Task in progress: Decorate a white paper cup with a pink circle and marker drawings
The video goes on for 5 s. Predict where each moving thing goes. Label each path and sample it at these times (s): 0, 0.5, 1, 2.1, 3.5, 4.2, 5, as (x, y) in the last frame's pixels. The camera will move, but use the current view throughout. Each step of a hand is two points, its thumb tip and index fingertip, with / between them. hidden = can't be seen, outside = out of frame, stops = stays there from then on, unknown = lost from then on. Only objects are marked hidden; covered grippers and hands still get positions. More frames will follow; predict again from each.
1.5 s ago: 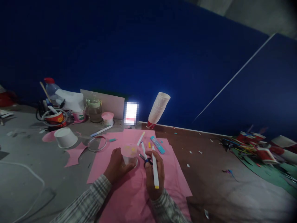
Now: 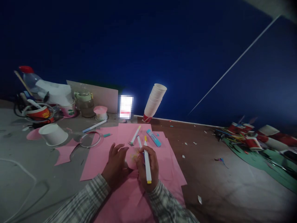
white marker with yellow end: (147, 165) (152, 161) (142, 165) (161, 152) (152, 159) (162, 152) (146, 149)
pink paper circle with yellow drawing: (133, 158) (134, 156) (132, 157) (147, 146) (140, 154) (129, 160) (134, 165)
small white paper cup: (127, 162) (127, 163) (126, 164) (133, 159) (124, 149) stops
left hand: (129, 164)/(131, 149) (132, 166)/(131, 152) (131, 168)/(133, 154) (135, 169)/(134, 155) (128, 157)/(126, 150) (133, 159)/(136, 160) (131, 160)/(130, 155)
right hand: (138, 156)/(141, 148) (143, 157)/(147, 142) (130, 166)/(133, 147) (153, 142)/(149, 142) (144, 151)/(147, 143) (158, 143)/(157, 138) (144, 145)/(140, 138)

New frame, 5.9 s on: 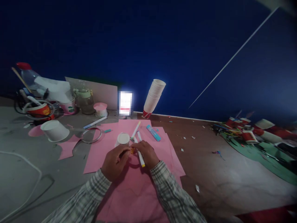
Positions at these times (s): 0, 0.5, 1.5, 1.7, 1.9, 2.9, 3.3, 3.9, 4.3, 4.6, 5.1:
white marker with yellow end: (140, 155) (138, 155) (150, 149) (149, 150) (148, 151) (141, 147) (107, 133) (107, 130) stops
yellow marker cap: (133, 151) (131, 150) (127, 149) (129, 151) (131, 152) hidden hidden hidden (100, 138) stops
blue glue stick: (152, 131) (152, 131) (152, 131) (152, 131) (152, 131) (152, 131) (152, 131) (152, 126) (120, 148) (117, 145) (117, 147)
blue glue stick cap: (158, 138) (158, 138) (158, 138) (158, 138) (158, 138) (158, 138) (157, 138) (157, 137) (132, 158) (131, 156) (130, 159)
left hand: (128, 150)/(131, 151) (128, 151)/(131, 151) (127, 148)/(131, 149) (127, 150)/(132, 149) (129, 151)/(133, 151) (122, 156)/(129, 154) (103, 135)/(106, 133) (113, 142)/(111, 135) (125, 150)/(127, 146) (121, 146)/(122, 145) (118, 147)/(122, 147)
right hand: (135, 150)/(129, 148) (133, 151)/(129, 147) (151, 141)/(142, 149) (150, 141)/(142, 149) (146, 142)/(139, 151) (149, 151)/(135, 146) (156, 135)/(153, 133) (152, 132)/(151, 128) (130, 161)/(126, 153) (131, 156)/(128, 165) (131, 159)/(129, 169)

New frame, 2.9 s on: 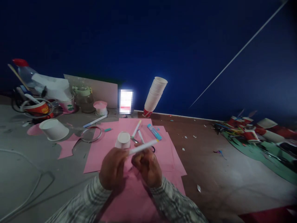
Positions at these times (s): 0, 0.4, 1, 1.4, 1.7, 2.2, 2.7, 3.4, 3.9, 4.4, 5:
white marker with yellow end: (142, 147) (107, 132) (107, 129) stops
blue glue stick: (153, 131) (153, 130) (153, 125) (121, 148) (118, 145) (117, 147) (121, 154) (104, 139) (125, 150) (134, 166) (134, 169)
blue glue stick cap: (159, 138) (158, 137) (158, 136) (133, 158) (132, 156) (131, 159) (130, 171) (137, 157) (144, 144) (151, 140) (150, 140)
left hand: (123, 156)/(130, 153) (104, 134)/(106, 132) (113, 142)/(112, 134) (126, 150)/(128, 145) (121, 145)/(123, 145) (119, 147)/(122, 146) (120, 152)/(128, 150) (104, 136)/(114, 138) (124, 145)/(132, 150) (136, 165)/(143, 170) (136, 162)/(142, 176)
right hand: (151, 151)/(136, 146) (157, 134)/(155, 132) (154, 132)/(152, 127) (131, 161)/(127, 153) (132, 156)/(129, 165) (133, 159)/(130, 169) (131, 170)/(130, 186) (131, 166)/(125, 152) (144, 141)/(137, 141) (149, 139)/(150, 134) (138, 150)/(137, 161)

